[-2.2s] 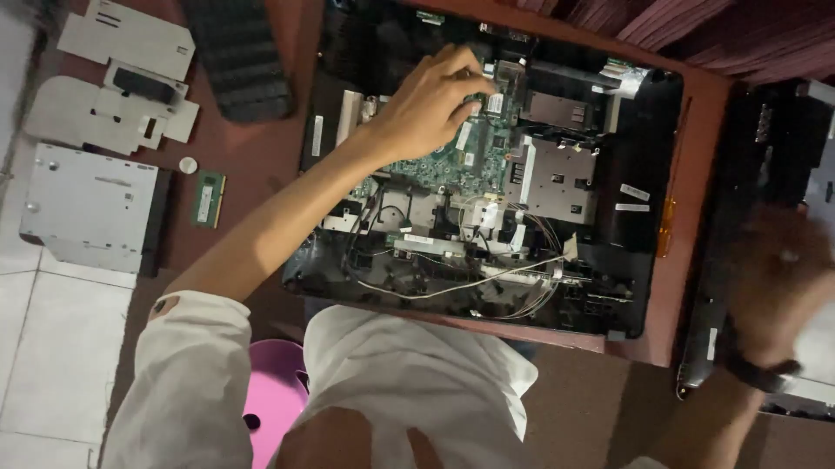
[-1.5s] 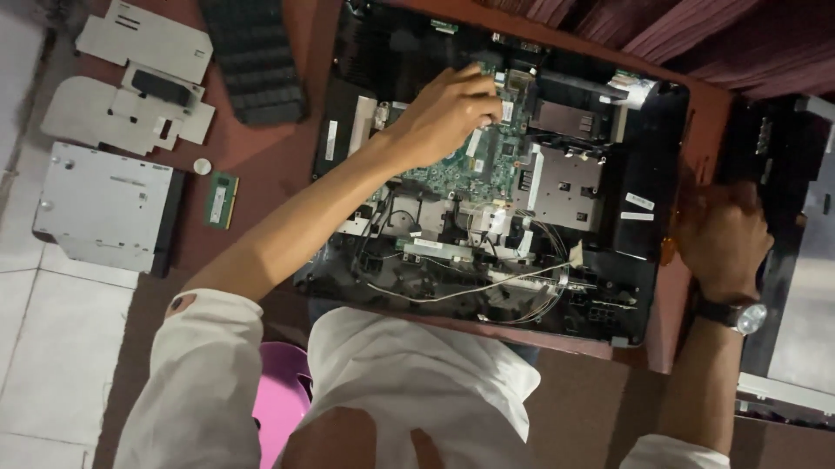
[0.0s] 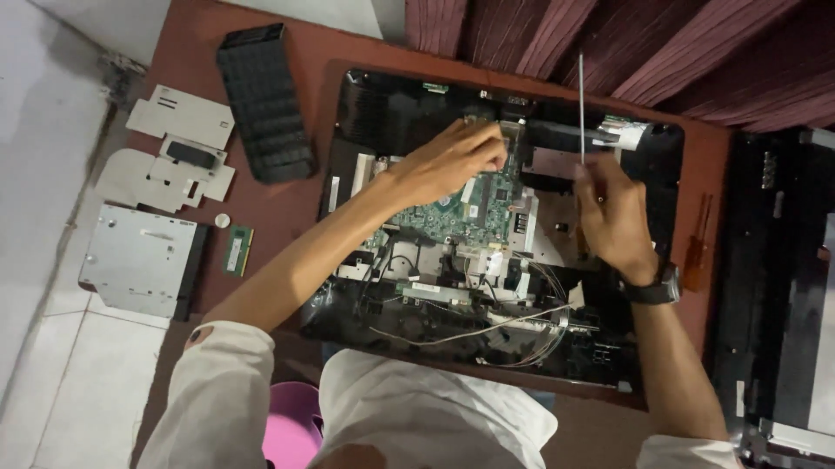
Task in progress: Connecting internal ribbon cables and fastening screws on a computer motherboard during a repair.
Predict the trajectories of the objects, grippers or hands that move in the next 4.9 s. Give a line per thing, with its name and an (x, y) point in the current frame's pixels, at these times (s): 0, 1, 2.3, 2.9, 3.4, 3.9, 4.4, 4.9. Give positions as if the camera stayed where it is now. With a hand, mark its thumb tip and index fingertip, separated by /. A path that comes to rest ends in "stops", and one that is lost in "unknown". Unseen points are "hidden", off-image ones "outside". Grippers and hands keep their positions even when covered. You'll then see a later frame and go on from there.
long orange-handled screwdriver: (582, 154) (564, 171) (561, 171) (598, 138) (682, 95) (571, 141) (584, 158) (572, 144)
left hand: (491, 161)/(494, 166) (465, 144)/(478, 154) (483, 143)/(488, 147) (477, 172)/(480, 175) (486, 173)/(489, 169) (477, 168)/(482, 169) (480, 144)/(486, 142) (485, 164)/(481, 162)
right hand: (582, 173)/(576, 172) (560, 183)/(555, 188) (560, 184)/(558, 184) (618, 197)/(613, 164) (750, 124)/outside (604, 119)/(671, 83) (626, 124)/(691, 97) (602, 121)/(672, 86)

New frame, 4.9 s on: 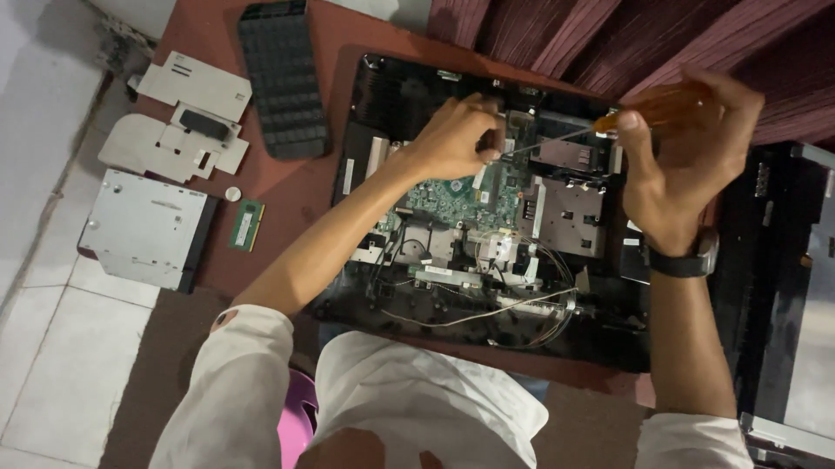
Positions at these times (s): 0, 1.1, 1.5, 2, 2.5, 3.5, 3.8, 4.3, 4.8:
long orange-handled screwdriver: (604, 125) (594, 119) (591, 120) (560, 120) (548, 92) (554, 88) (552, 93) (556, 80) (567, 114)
left hand: (493, 160)/(490, 157) (496, 150)/(494, 148) (495, 148)/(493, 146) (491, 148)/(493, 146) (507, 110)/(516, 27) (569, 117)/(595, 60) (570, 115)/(576, 92) (564, 96)/(586, 63) (570, 119)/(584, 65)
right hand: (624, 111)/(689, 80) (611, 97)/(672, 64) (612, 99)/(670, 64) (565, 107)/(606, 45) (605, 45)/(570, 27) (567, 52)/(581, 23) (558, 55)/(587, 32) (602, 29)/outside (587, 67)/(610, 8)

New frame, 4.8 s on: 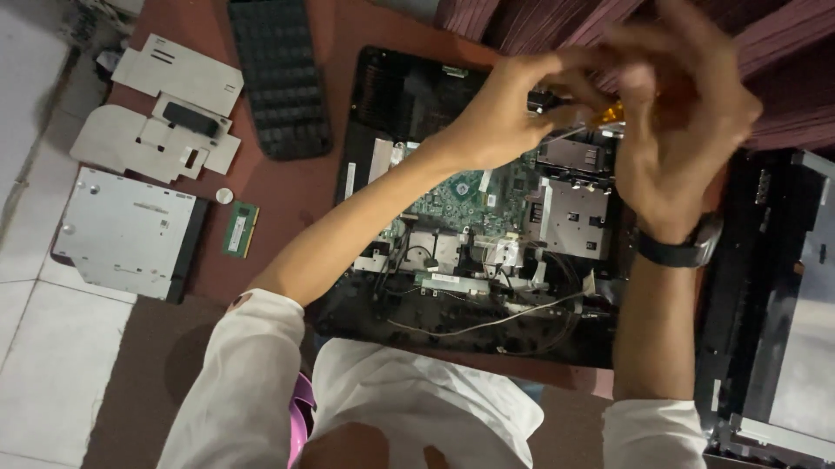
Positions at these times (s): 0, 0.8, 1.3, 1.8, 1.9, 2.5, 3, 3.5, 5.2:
long orange-handled screwdriver: (600, 119) (586, 80) (579, 94) (595, 88) (594, 88) (619, 84) (690, 116) (725, 144) hidden
small white-labelled Wi-Fi card: (518, 147) (518, 147) (518, 147) (518, 147) (518, 147) hidden hidden (498, 142) (257, 183)
left hand: (596, 121)/(620, 66) (591, 113)/(583, 71) (575, 126)/(572, 104) (501, 171)/(511, 138) (500, 171)/(514, 132) (493, 141)/(498, 145) (498, 147)/(507, 132) (486, 153)/(487, 120) (262, 207)/(251, 172)
right hand: (636, 72)/(663, 7) (610, 55)/(632, 9) (586, 66)/(630, 10) (608, 52)/(658, 1) (605, 48)/(649, 5) (643, 51)/(693, 4) (745, 99)/(794, 63) (777, 132)/(745, 142) unknown

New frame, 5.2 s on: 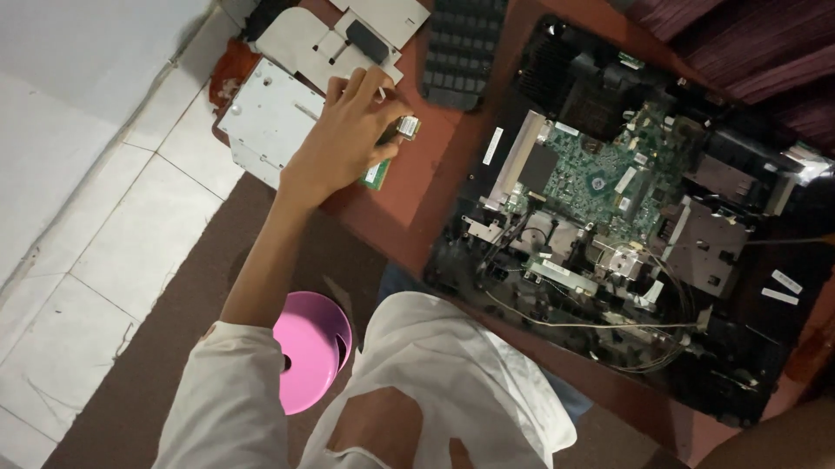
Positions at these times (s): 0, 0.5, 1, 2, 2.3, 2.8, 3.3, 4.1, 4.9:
long orange-handled screwdriver: hidden hidden hidden outside outside outside (825, 314) (833, 318) (833, 318)
small white-labelled Wi-Fi card: (407, 126) (406, 156) stops
left hand: (401, 151)/(404, 115) (366, 135)/(367, 122) (489, 239)/(474, 162) (548, 275)/(579, 272) (519, 244)/(556, 240) (523, 225)/(532, 219) (546, 225)/(543, 248) (540, 221)/(523, 248) (538, 242)/(538, 249)

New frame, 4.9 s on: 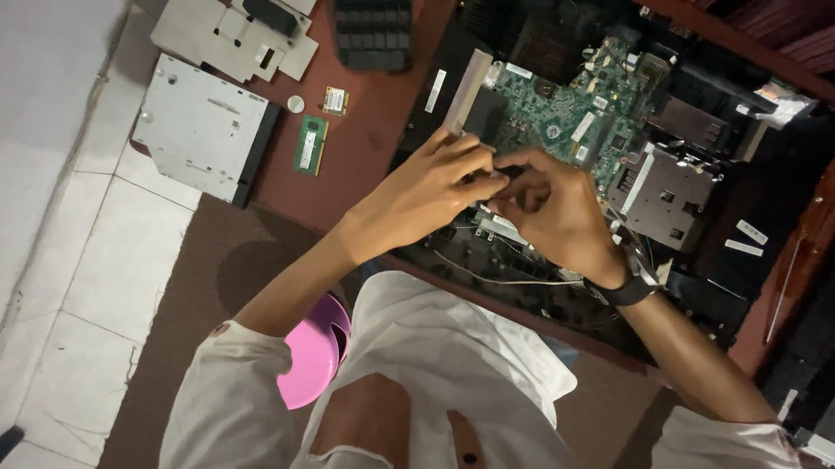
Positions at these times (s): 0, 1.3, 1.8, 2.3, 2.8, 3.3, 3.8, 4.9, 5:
small white-labelled Wi-Fi card: (335, 100) (335, 100) (335, 100) (335, 100) (335, 100) (335, 100) (335, 100) (431, 103) (440, 102)
left hand: (482, 184)/(483, 191) (476, 216)/(503, 189) (478, 214)/(507, 184) (479, 216)/(505, 174) (477, 227)/(486, 173) (317, 104)/(315, 110) (299, 105)/(299, 110) (403, 117)/(403, 109) (411, 120)/(411, 111)
right hand: (498, 203)/(499, 164) (500, 202)/(494, 178) (497, 205)/(490, 177) (499, 216)/(484, 175) (524, 208)/(519, 162) (623, 201)/(631, 171) (365, 130)/(352, 122) (426, 108)/(441, 95) (436, 106)/(453, 97)

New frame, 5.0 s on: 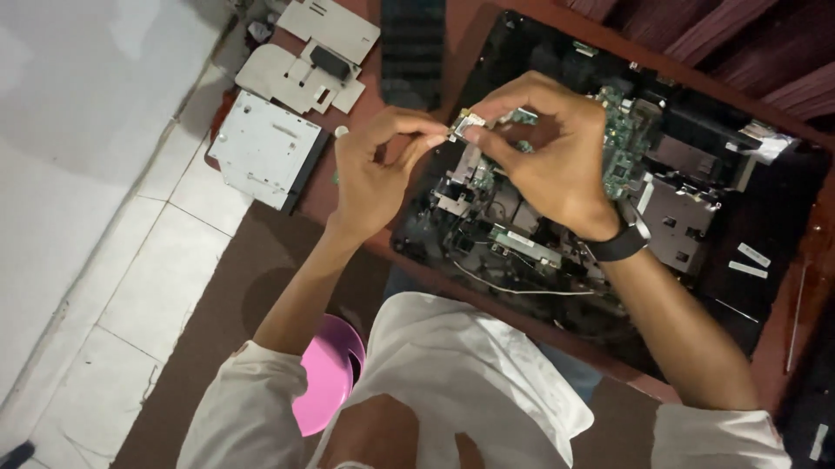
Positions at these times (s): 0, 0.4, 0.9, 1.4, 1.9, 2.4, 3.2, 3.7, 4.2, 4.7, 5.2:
small white-labelled Wi-Fi card: (466, 125) (478, 121) (487, 126) (569, 116) (627, 118) (602, 111) (599, 118) (592, 115) (610, 141) stops
left hand: (443, 137)/(443, 130) (458, 132)/(444, 113) (473, 128)/(473, 113) (568, 124)/(594, 81) (624, 127)/(652, 96) (606, 121)/(624, 99) (598, 123)/(614, 106) (594, 119)/(611, 101) (616, 149)/(630, 130) (608, 153)/(629, 130) (606, 152)/(626, 128)
right hand: (463, 127)/(477, 117) (478, 120)/(492, 113) (489, 128)/(503, 117) (575, 116)/(595, 100) (649, 110)/(663, 101) (609, 148)/(616, 110) (623, 134)/(619, 128) (611, 140)/(615, 140) (651, 123)/(653, 121) stops

